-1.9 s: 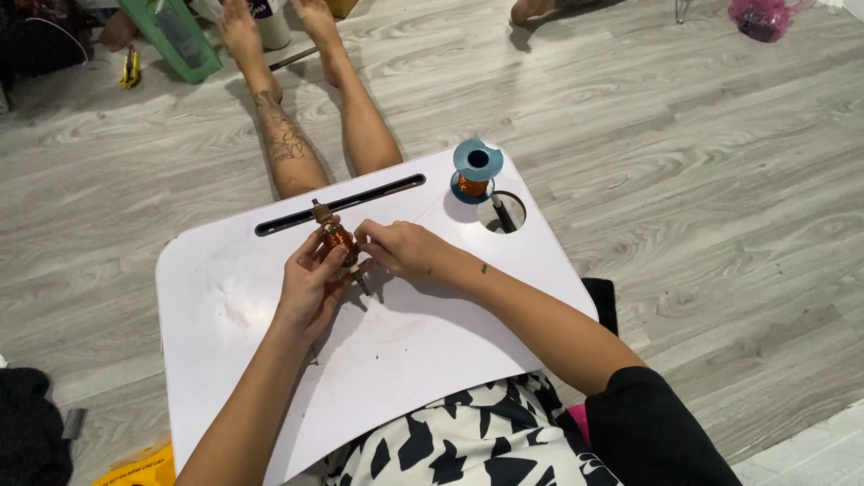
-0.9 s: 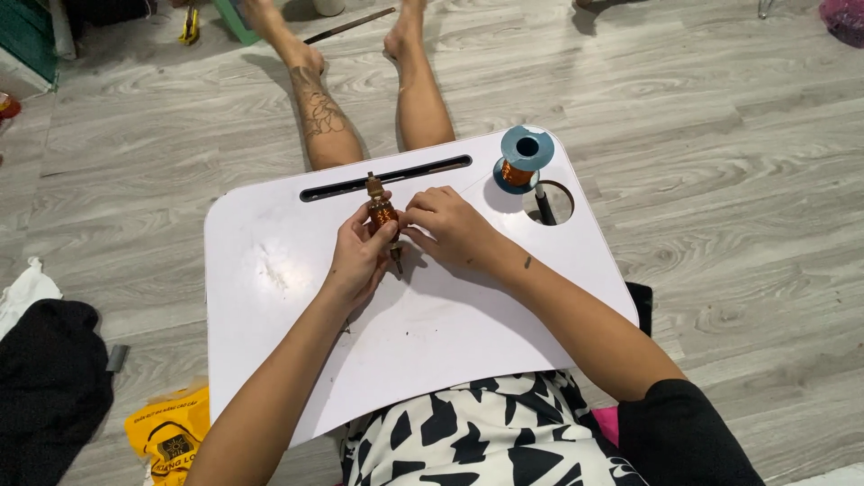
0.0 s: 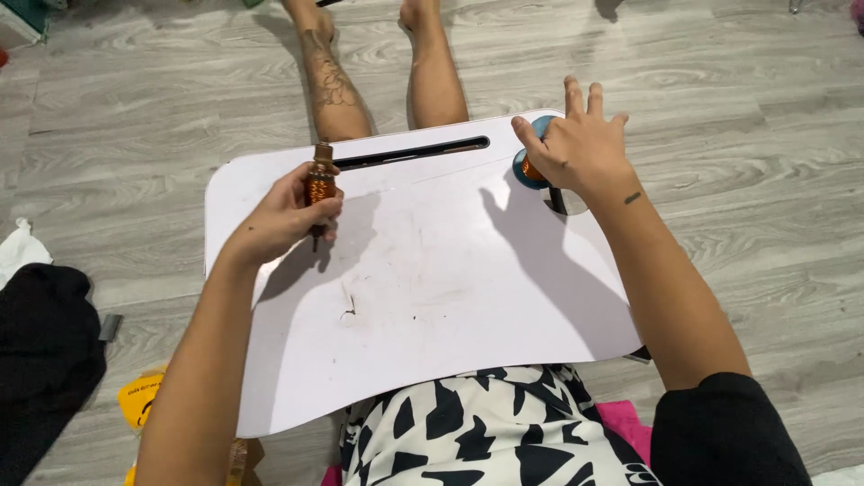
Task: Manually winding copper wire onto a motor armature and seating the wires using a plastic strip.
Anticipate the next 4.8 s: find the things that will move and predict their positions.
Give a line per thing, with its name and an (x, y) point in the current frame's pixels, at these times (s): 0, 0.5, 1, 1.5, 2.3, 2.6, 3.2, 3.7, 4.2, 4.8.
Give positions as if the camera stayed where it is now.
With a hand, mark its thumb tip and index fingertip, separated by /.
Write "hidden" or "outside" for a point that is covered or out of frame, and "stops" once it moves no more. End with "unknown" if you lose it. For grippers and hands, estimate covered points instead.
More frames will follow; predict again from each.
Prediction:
motor armature with copper windings: (320, 189) outside (116, 174) (373, 199) (388, 216) (396, 228) (381, 205) (398, 235) (400, 231) (379, 206)
blue spool of copper wire: (539, 154) (555, 140) (549, 138) (524, 149) stops
left hand: (340, 203)/(340, 179) (95, 213)/(92, 178) (155, 180)/(122, 143) (395, 208)/(387, 172) (390, 212)/(397, 192) (403, 246)/(399, 208) (404, 221)/(376, 194) (407, 260)/(393, 219) (409, 255)/(398, 219) (396, 225)/(372, 193)
right hand: (520, 121)/(560, 162) (545, 108)/(579, 143) (549, 109)/(568, 138) (409, 222)/(403, 199) (431, 202)/(428, 199) (436, 201)/(422, 199) (412, 238)/(403, 235) (421, 217)/(419, 216) (427, 214)/(414, 220) (406, 241)/(404, 244)

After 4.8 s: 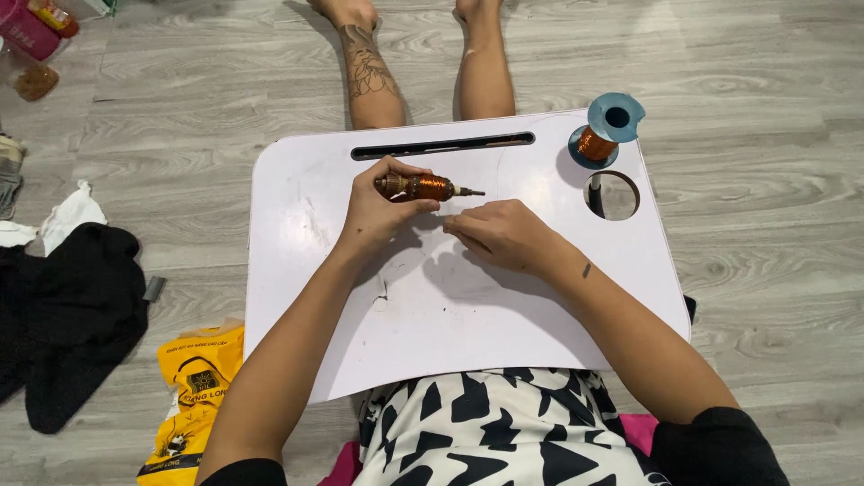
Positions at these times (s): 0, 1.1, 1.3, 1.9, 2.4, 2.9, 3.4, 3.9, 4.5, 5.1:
motor armature with copper windings: (425, 188) (447, 222) (428, 192) (441, 218) (440, 191) (440, 193) (445, 187) (449, 186) (436, 183) (443, 183)
left hand: (441, 208)/(420, 175) (451, 246)/(444, 206) (442, 216)/(425, 179) (445, 241)/(443, 200) (440, 201)/(440, 165) (445, 213)/(451, 180) (447, 201)/(451, 171) (451, 201)/(450, 168) (440, 186)/(449, 176) (438, 183)/(449, 164)
right hand: (451, 224)/(448, 227) (468, 207)/(459, 210) (455, 225)/(453, 228) (473, 201)/(462, 203) (469, 195)/(455, 188) (452, 208)/(459, 190) (453, 206)/(459, 176) (455, 206)/(460, 173) (456, 202)/(453, 180) (460, 201)/(461, 179)

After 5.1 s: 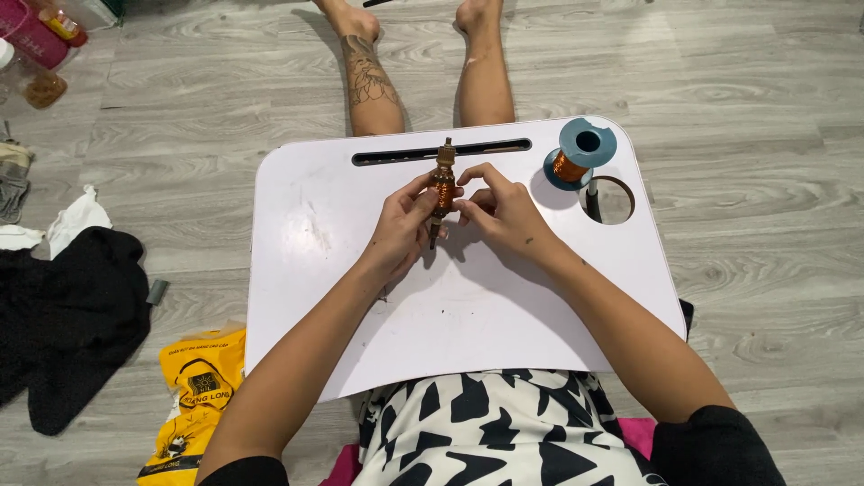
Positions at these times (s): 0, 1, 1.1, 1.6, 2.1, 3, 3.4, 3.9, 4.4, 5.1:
motor armature with copper windings: (443, 189) (405, 179) (398, 173) (162, 155) (92, 180) (430, 196) (440, 204) (449, 209) (451, 213) (459, 217)
blue spool of copper wire: (576, 155) (571, 161) (571, 161) (581, 154) (593, 145) (599, 139) stops
left hand: (437, 188)/(448, 170) (420, 193)/(417, 163) (415, 188)/(412, 161) (185, 170)/(176, 143) (128, 189)/(99, 155) (449, 205)/(443, 177) (437, 188)/(454, 186) (449, 209)/(458, 187) (462, 236)/(453, 195) (468, 244)/(463, 204)
right hand: (459, 206)/(460, 185) (570, 120)/(581, 171) (566, 120)/(583, 165) (578, 117)/(605, 158) (601, 107)/(623, 171) (460, 217)/(455, 198) (468, 205)/(469, 205) (481, 193)/(479, 190) (464, 215)/(452, 206) (482, 197)/(477, 200)

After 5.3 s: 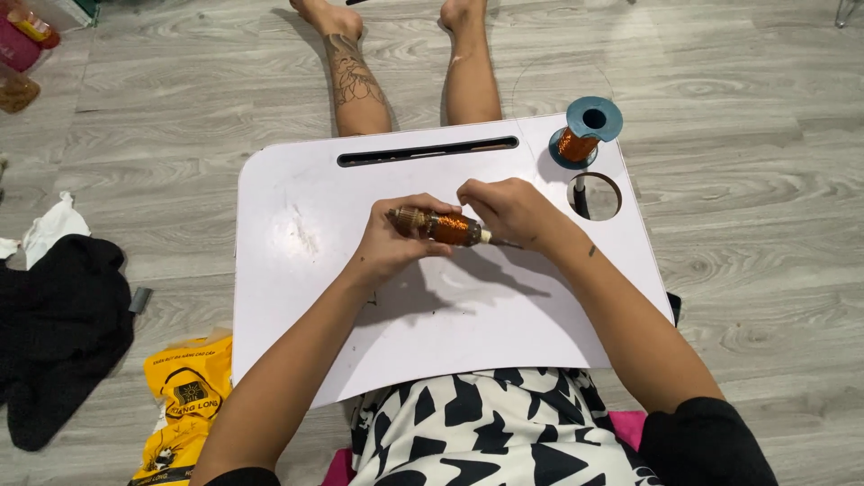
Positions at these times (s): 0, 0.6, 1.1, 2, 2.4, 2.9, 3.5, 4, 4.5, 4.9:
motor armature with copper windings: (447, 228) (442, 220) (411, 187) (422, 215) (415, 199) (440, 228) (416, 187) (430, 230) (418, 219) (421, 206)
blue spool of copper wire: (583, 134) (583, 134) (583, 134) (583, 134) (583, 134) (583, 134) (583, 134) (523, 163) (505, 187) (505, 187)
left hand: (457, 256)/(452, 210) (446, 244)/(446, 205) (425, 211)/(416, 172) (427, 241)/(429, 204) (428, 226)/(419, 183) (439, 253)/(443, 214) (433, 211)/(417, 170) (436, 261)/(435, 213) (418, 243)/(424, 205) (430, 235)/(420, 185)
right hand: (468, 196)/(464, 201) (469, 193)/(467, 197) (438, 243)/(420, 232) (451, 219)/(444, 216) (439, 236)/(437, 236) (457, 204)/(453, 208) (439, 221)/(432, 217) (449, 206)/(441, 209) (459, 208)/(442, 203) (440, 226)/(430, 226)

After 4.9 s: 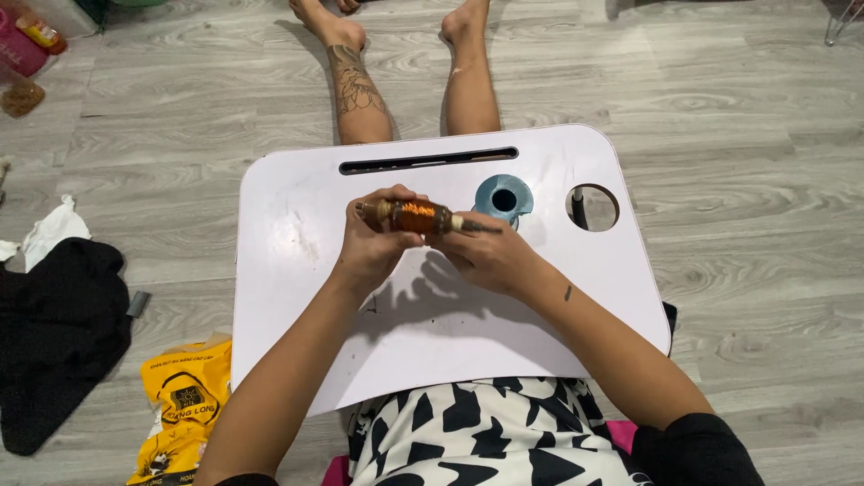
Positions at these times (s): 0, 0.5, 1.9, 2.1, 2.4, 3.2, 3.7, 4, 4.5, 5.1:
motor armature with copper windings: (419, 216) (406, 200) (411, 222) (398, 215) (306, 184) (285, 193) (406, 220) (390, 214) (399, 222) (410, 220)
blue spool of copper wire: (502, 203) (502, 203) (494, 215) (507, 206) (545, 185) (551, 158) (563, 158) stops
left hand: (428, 244)/(417, 196) (417, 217)/(410, 183) (424, 238)/(414, 160) (412, 236)/(412, 154) (323, 201)/(311, 117) (311, 203)/(264, 120) (428, 230)/(405, 164) (414, 218)/(398, 175) (399, 211)/(410, 185) (410, 211)/(407, 183)
right hand: (437, 235)/(427, 235) (443, 230)/(431, 226) (492, 203)/(511, 236) (499, 189)/(528, 223) (540, 158)/(568, 190) (559, 134)/(566, 166) (445, 220)/(424, 172) (428, 225)/(417, 189) (439, 214)/(437, 211) (453, 190)/(448, 185)

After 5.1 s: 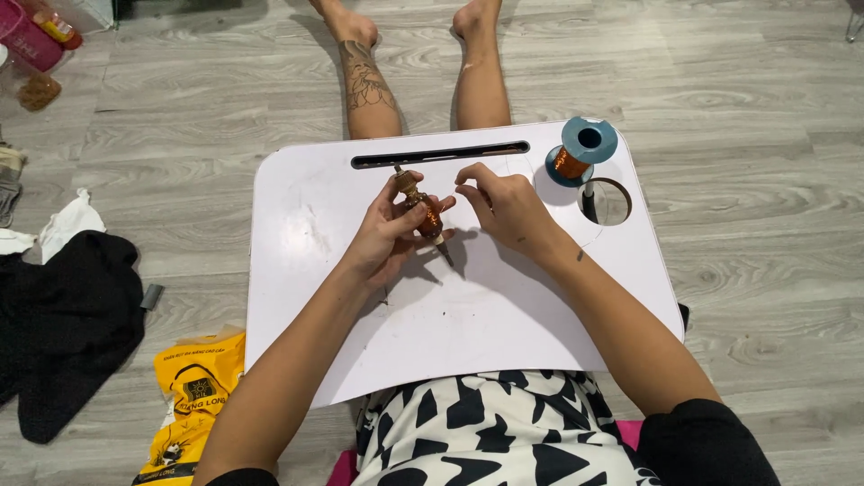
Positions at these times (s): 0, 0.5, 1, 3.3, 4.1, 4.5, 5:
motor armature with copper windings: (423, 213) (428, 206) (417, 201) (376, 204) (374, 207) (340, 191) (269, 179)
left hand: (423, 204)/(420, 177) (422, 213)/(405, 191) (431, 215)/(405, 183) (392, 198)/(380, 174) (391, 202)/(379, 175) (356, 183)/(340, 160) (281, 168)/(255, 152)
right hand: (466, 185)/(461, 180) (448, 206)/(437, 200) (448, 213)/(439, 213) unknown

